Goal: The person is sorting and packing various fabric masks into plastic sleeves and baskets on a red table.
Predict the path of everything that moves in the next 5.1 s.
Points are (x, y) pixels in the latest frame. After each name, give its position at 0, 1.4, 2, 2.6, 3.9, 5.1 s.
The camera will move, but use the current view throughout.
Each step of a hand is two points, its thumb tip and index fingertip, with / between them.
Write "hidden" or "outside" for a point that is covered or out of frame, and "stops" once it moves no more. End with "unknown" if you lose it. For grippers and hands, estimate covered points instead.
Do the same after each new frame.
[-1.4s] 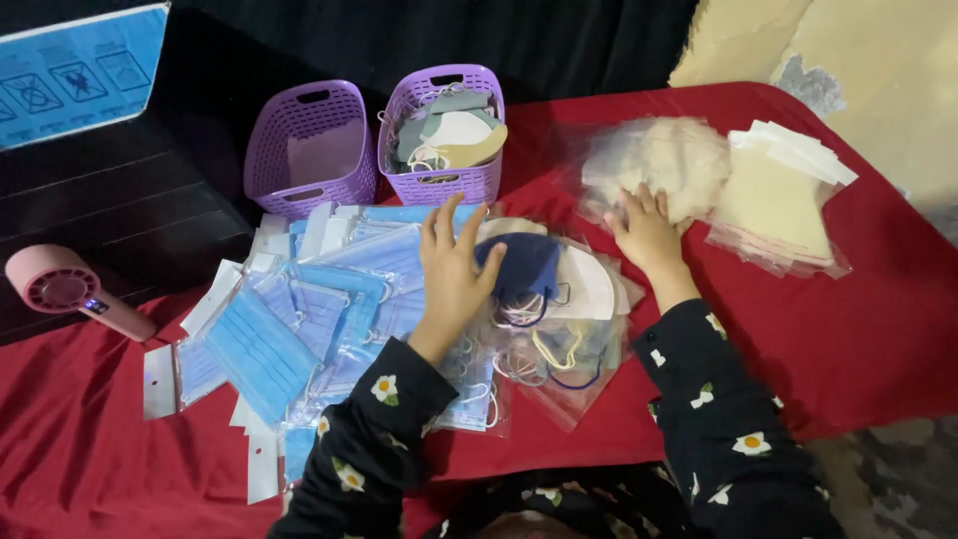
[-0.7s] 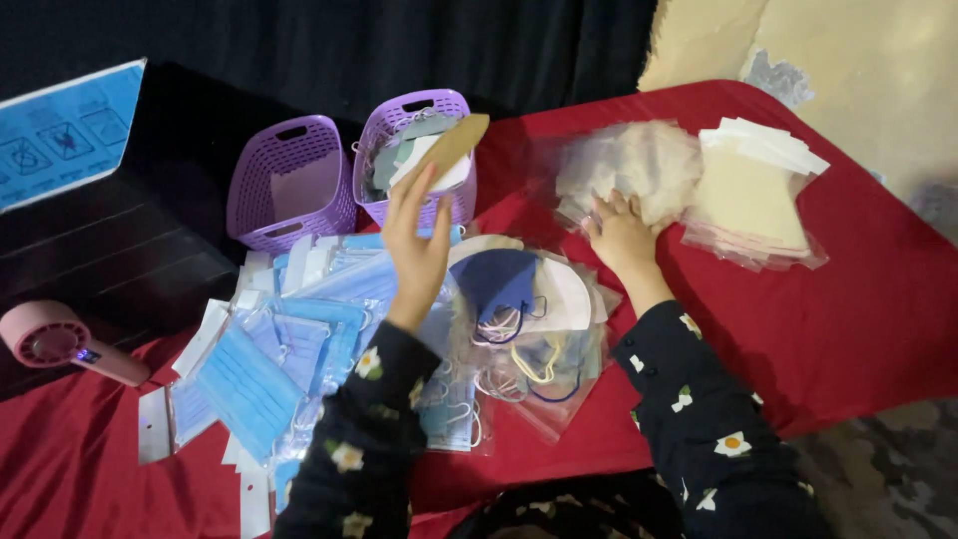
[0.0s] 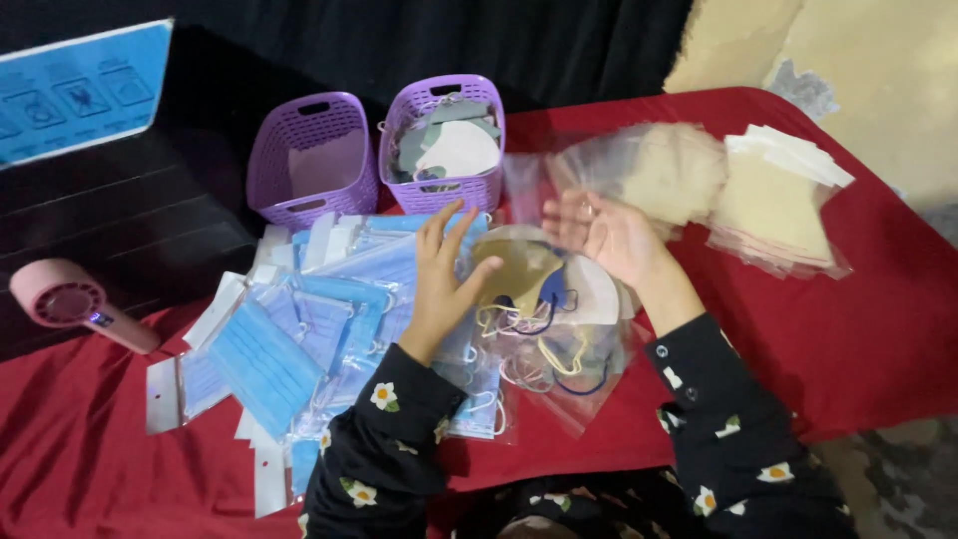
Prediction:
tan fabric mask: (518, 268) (518, 268) (518, 268) (520, 272) (499, 242) (497, 257)
clear plastic sleeve: (542, 187) (503, 250) (453, 252) (433, 238) (436, 240) (471, 242)
left hand: (501, 260)/(478, 210) (467, 248)/(449, 198) (426, 230)/(406, 203) (418, 234)/(375, 198) (439, 230)/(342, 202) (472, 249)/(391, 196)
right hand: (588, 188)/(563, 192) (534, 234)/(533, 230) (534, 287)/(536, 241) (538, 298)/(546, 265) (519, 233)/(521, 228) (519, 236)/(513, 251)

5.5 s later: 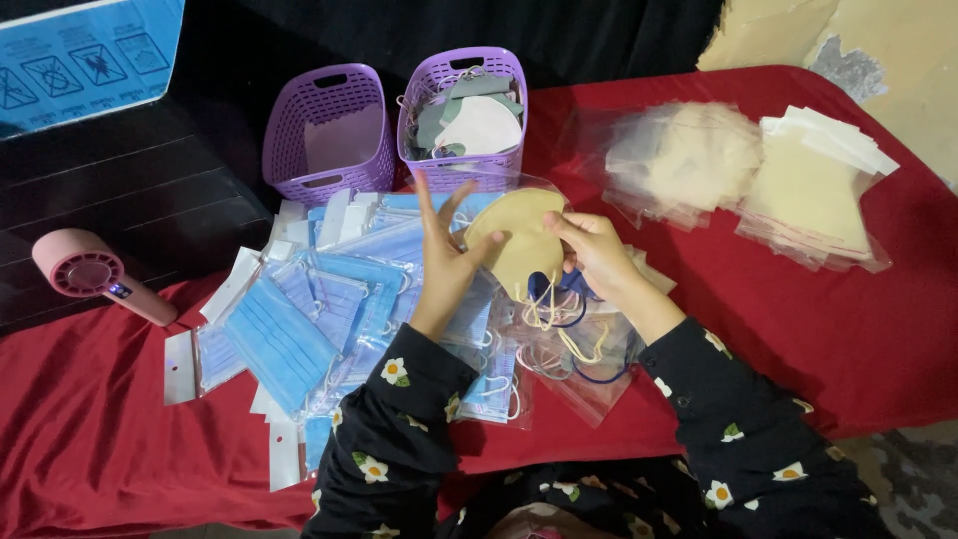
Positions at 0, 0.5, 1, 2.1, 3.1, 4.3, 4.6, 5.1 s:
tan fabric mask: (516, 235) (505, 222) (494, 209) (493, 193) (487, 190) (555, 232) stops
clear plastic sleeve: (494, 220) (504, 216) (499, 207) (504, 199) (509, 198) (527, 248) stops
left hand: (500, 236)/(407, 176) (485, 215)/(473, 185) (477, 215)/(421, 162) (509, 225)/(502, 213) (495, 229)/(509, 226) (500, 174)/(488, 130) (489, 110)/(473, 109) (484, 104)/(456, 137)
right hand: (546, 212)/(538, 225) (529, 239)/(525, 237) (531, 229)/(525, 234) (539, 223)/(527, 212) (539, 222)/(524, 206) (613, 190)/(611, 178) (637, 187)/(643, 169) (633, 188)/(641, 176)

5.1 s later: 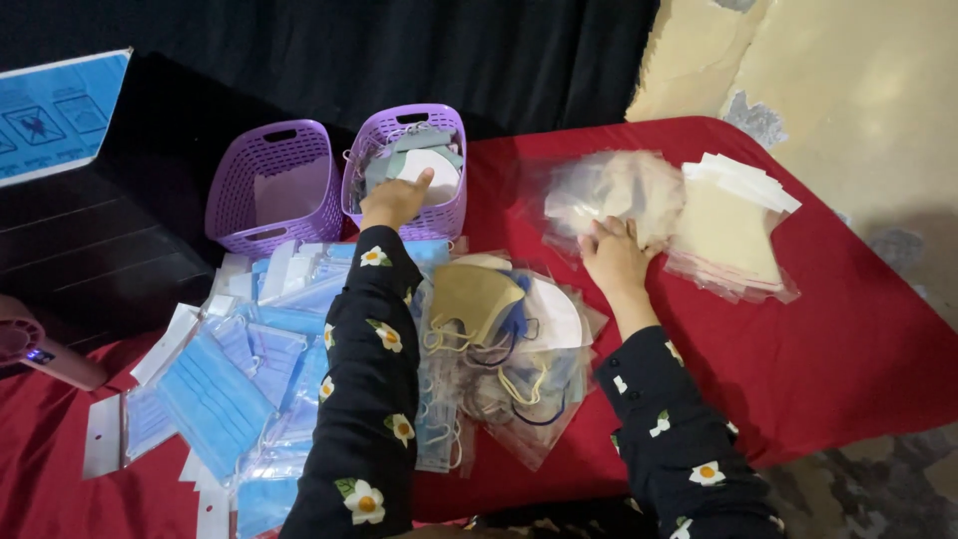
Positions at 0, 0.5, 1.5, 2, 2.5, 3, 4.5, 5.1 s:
pale pinkish-white fabric mask: (431, 174) (420, 157) (451, 324) (451, 324) (451, 324) (451, 324) (457, 333) (458, 328)
clear plastic sleeve: (581, 201) (584, 206) (493, 239) (493, 219) (495, 242) (438, 236) (409, 254) (409, 245)
left hand: (432, 163)/(408, 192) (414, 186)/(410, 178) (457, 262)/(412, 219) (453, 261)/(391, 222) (473, 272)/(463, 240) (428, 256)/(398, 232) (397, 250)/(372, 235) (396, 253)/(352, 228)
right hand: (581, 237)/(588, 225) (609, 212)/(619, 190) (500, 259)/(544, 202) (514, 252)/(515, 250) (489, 282)/(480, 286) (487, 323)/(498, 308) (474, 328)/(504, 304) (482, 296)/(485, 251)

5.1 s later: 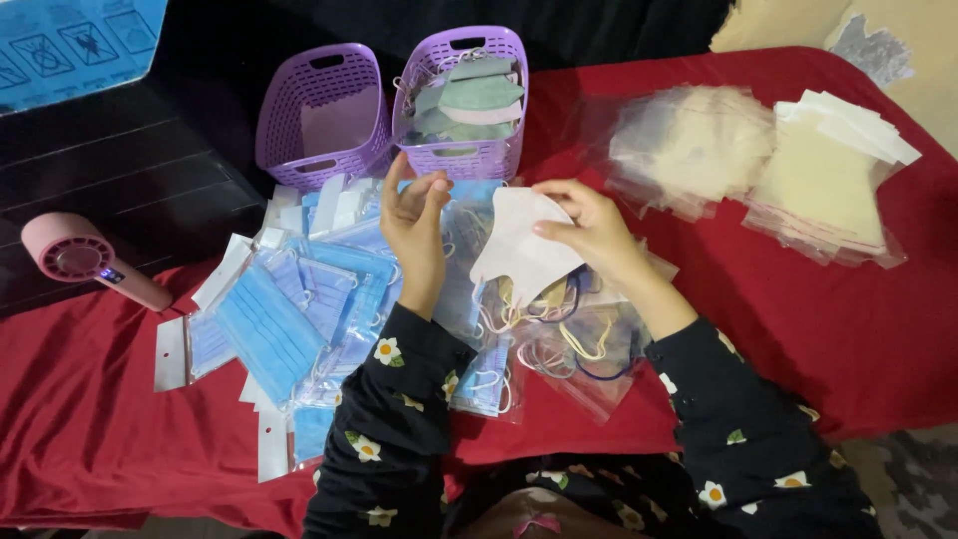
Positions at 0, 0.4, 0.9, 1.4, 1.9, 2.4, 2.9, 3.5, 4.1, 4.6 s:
pale pinkish-white fabric mask: (524, 240) (528, 232) (516, 217) (503, 206) (501, 214) (492, 201) (497, 193) (506, 198) (511, 189) (523, 172)
clear plastic sleeve: (457, 177) (481, 183) (492, 183) (490, 179) (498, 188) (490, 189) (495, 186) (504, 189) (513, 183) (525, 165)
left hand: (444, 184)/(400, 155) (475, 195)/(441, 157) (479, 196)/(439, 156) (465, 191)/(407, 146) (462, 195)/(427, 147) (464, 190)/(402, 144) (456, 191)/(404, 147) (474, 199)/(412, 146) (491, 207)/(435, 146) (521, 231)/(507, 198)
right hand: (531, 233)/(536, 186) (542, 218)/(569, 156) (539, 209)/(564, 161) (525, 216)/(517, 214) (526, 222)/(525, 222) (520, 225)/(526, 207) (537, 203)/(529, 197) (530, 213)/(530, 206) (534, 209)/(535, 205) (547, 196)/(547, 196)

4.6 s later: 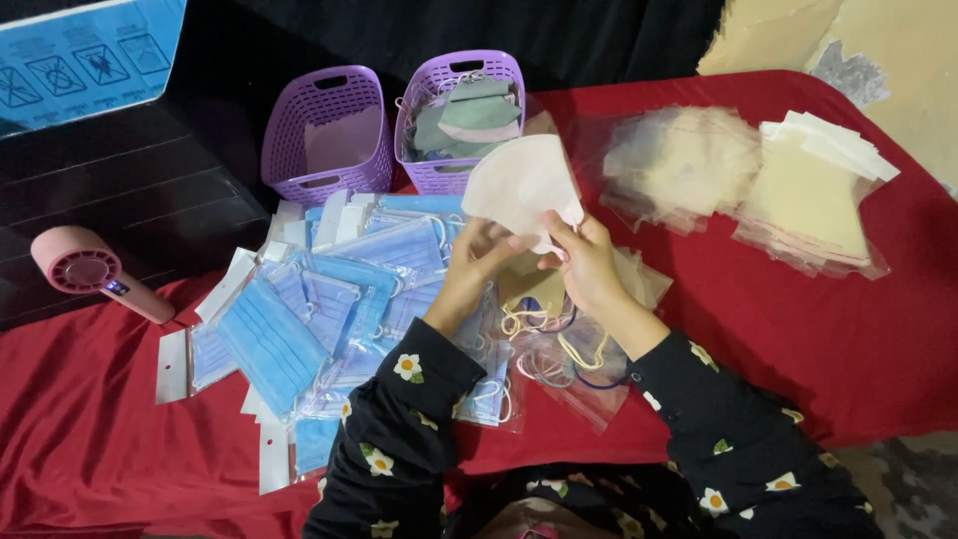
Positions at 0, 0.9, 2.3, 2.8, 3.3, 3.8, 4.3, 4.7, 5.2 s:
pale pinkish-white fabric mask: (521, 186) (523, 190) (532, 198) (486, 181) (553, 272) (543, 271) stops
green fabric mask: (479, 115) (479, 115) (479, 115) (479, 115) (479, 115) (479, 115) (480, 100) (484, 69) (516, 235)
clear plastic sleeve: (522, 180) (527, 179) (539, 186) (491, 179) (553, 272) (543, 253) hidden hidden hidden
left hand: (518, 243)/(505, 211) (530, 242)/(521, 250) (542, 230)/(536, 239) (454, 200)/(468, 206) (531, 258)/(523, 205) (503, 131)/(491, 108) (507, 107)/(480, 120) (450, 123)/(462, 86) (475, 230)/(490, 219)
right hand: (544, 209)/(543, 209) (541, 209)/(548, 234) (542, 208)/(547, 195) (585, 182)/(575, 174) (589, 186)/(585, 186) (494, 282)/(506, 238) (491, 284)/(492, 240) (492, 278)/(499, 238) (498, 276)/(514, 242)

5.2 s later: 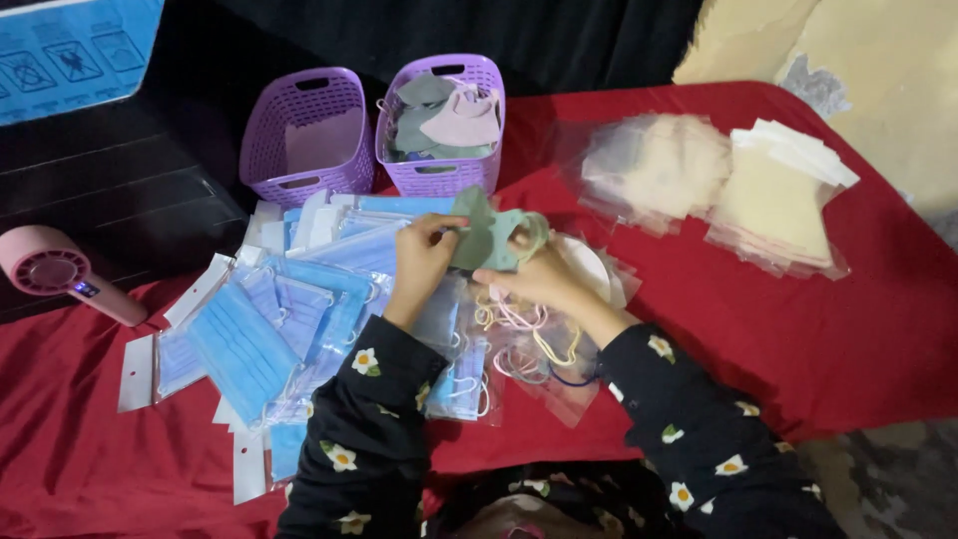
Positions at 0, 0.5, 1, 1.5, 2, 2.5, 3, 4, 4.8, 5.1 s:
clear plastic sleeve: (606, 165) (606, 165) (593, 165) (548, 133) (533, 143) (487, 215) (486, 206) (498, 213) (489, 186) (487, 185)
left hand: (453, 233)/(468, 223) (466, 248)/(472, 250) (464, 249)/(472, 250) (464, 240)/(472, 229) (474, 229)/(464, 199) (456, 216)/(406, 195) (450, 211)/(440, 211) (478, 248)/(484, 204) (473, 230)/(454, 198) (474, 229)/(463, 210)
right hand: (476, 279)/(492, 245) (582, 201)/(598, 170) (594, 202)/(607, 196) (597, 177)/(591, 156) (576, 182)/(566, 167) (536, 216)/(524, 216) (533, 210)/(526, 212) (523, 213)/(510, 214) (506, 245)/(514, 190) (514, 229)/(515, 203)

